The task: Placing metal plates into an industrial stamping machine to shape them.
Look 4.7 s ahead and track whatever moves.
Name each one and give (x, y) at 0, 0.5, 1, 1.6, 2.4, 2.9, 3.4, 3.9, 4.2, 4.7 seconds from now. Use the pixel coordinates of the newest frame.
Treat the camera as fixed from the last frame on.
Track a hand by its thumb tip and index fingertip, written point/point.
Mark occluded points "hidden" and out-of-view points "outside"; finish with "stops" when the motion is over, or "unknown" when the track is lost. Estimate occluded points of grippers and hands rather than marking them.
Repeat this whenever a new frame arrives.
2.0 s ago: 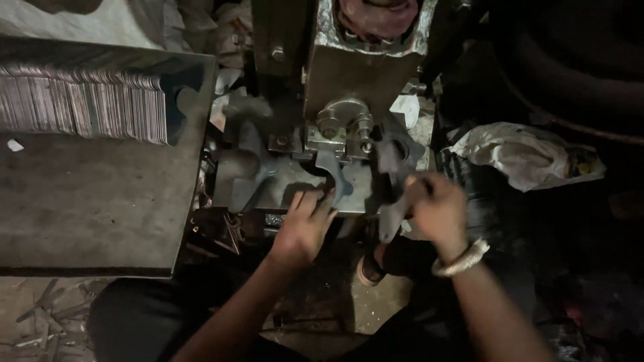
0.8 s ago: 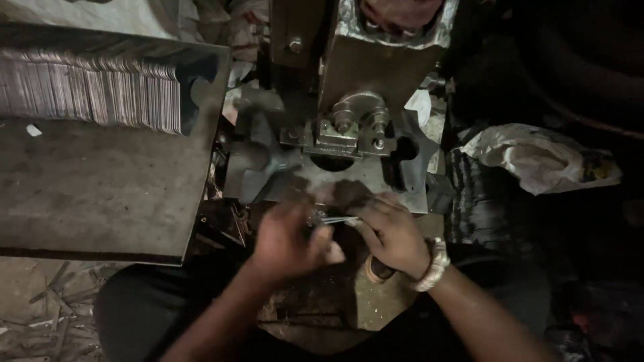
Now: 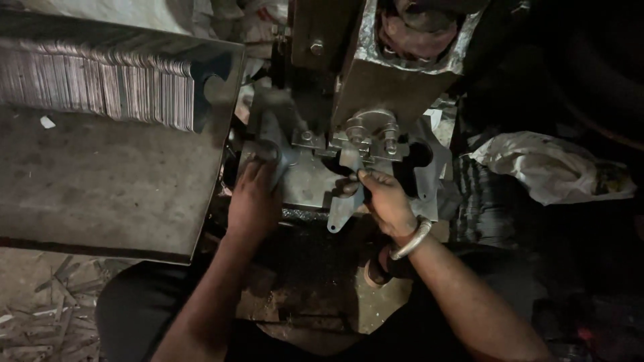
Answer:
flat notched metal plate: (357, 189) (362, 209) (410, 201) (450, 178) (450, 172) (462, 155) hidden hidden hidden hidden
flat notched metal plate: (281, 158) (274, 153) (272, 159) (356, 184) (356, 187) (360, 188) (358, 190) (373, 202) (373, 208) (371, 208)
left hand: (279, 186)/(273, 163) (276, 175)/(267, 165) (268, 173)/(263, 173) (350, 226)/(350, 201) (345, 222)/(351, 216) (353, 217)/(349, 196) (354, 223)/(350, 199) (290, 178)/(280, 149) (290, 176)/(269, 154) (290, 174)/(272, 149)
right hand: (363, 169)/(351, 181) (370, 195)/(362, 202) (414, 195)/(404, 201) (463, 170)/(459, 171) (460, 161)/(461, 159) (440, 146)/(453, 138) (363, 212)/(353, 186) (374, 197)/(374, 212) (374, 202)/(369, 214) (374, 205)/(367, 213)

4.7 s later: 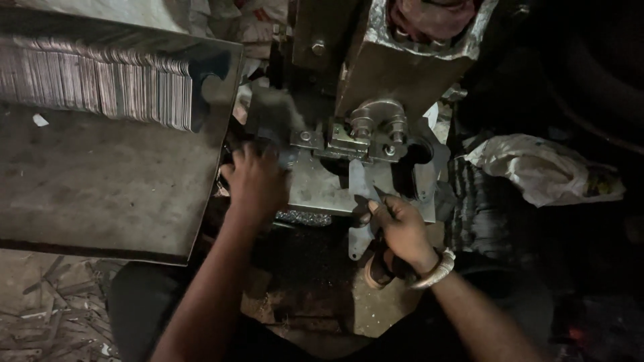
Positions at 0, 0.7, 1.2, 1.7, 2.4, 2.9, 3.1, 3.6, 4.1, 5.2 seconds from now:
flat notched metal plate: (370, 206) (369, 209) (367, 208) (366, 207) (364, 207) (368, 202) (359, 195) (358, 194) (354, 185) (356, 193)
left hand: (289, 171)/(270, 145) (273, 188)/(254, 168) (291, 162)/(272, 143) (282, 164)/(278, 141) (265, 182)/(244, 173) (272, 182)/(244, 147) (272, 181)/(258, 161) (272, 181)/(261, 162) (272, 183)/(261, 164) (280, 181)/(274, 151)
right hand: (373, 203)/(366, 211) (370, 203)/(364, 209) (368, 205)/(366, 210) (367, 206)/(367, 215) (365, 204)/(364, 211) (367, 198)/(361, 209) (363, 181)/(359, 197) (364, 182)/(353, 192) (360, 171)/(352, 180) (362, 182)/(352, 190)

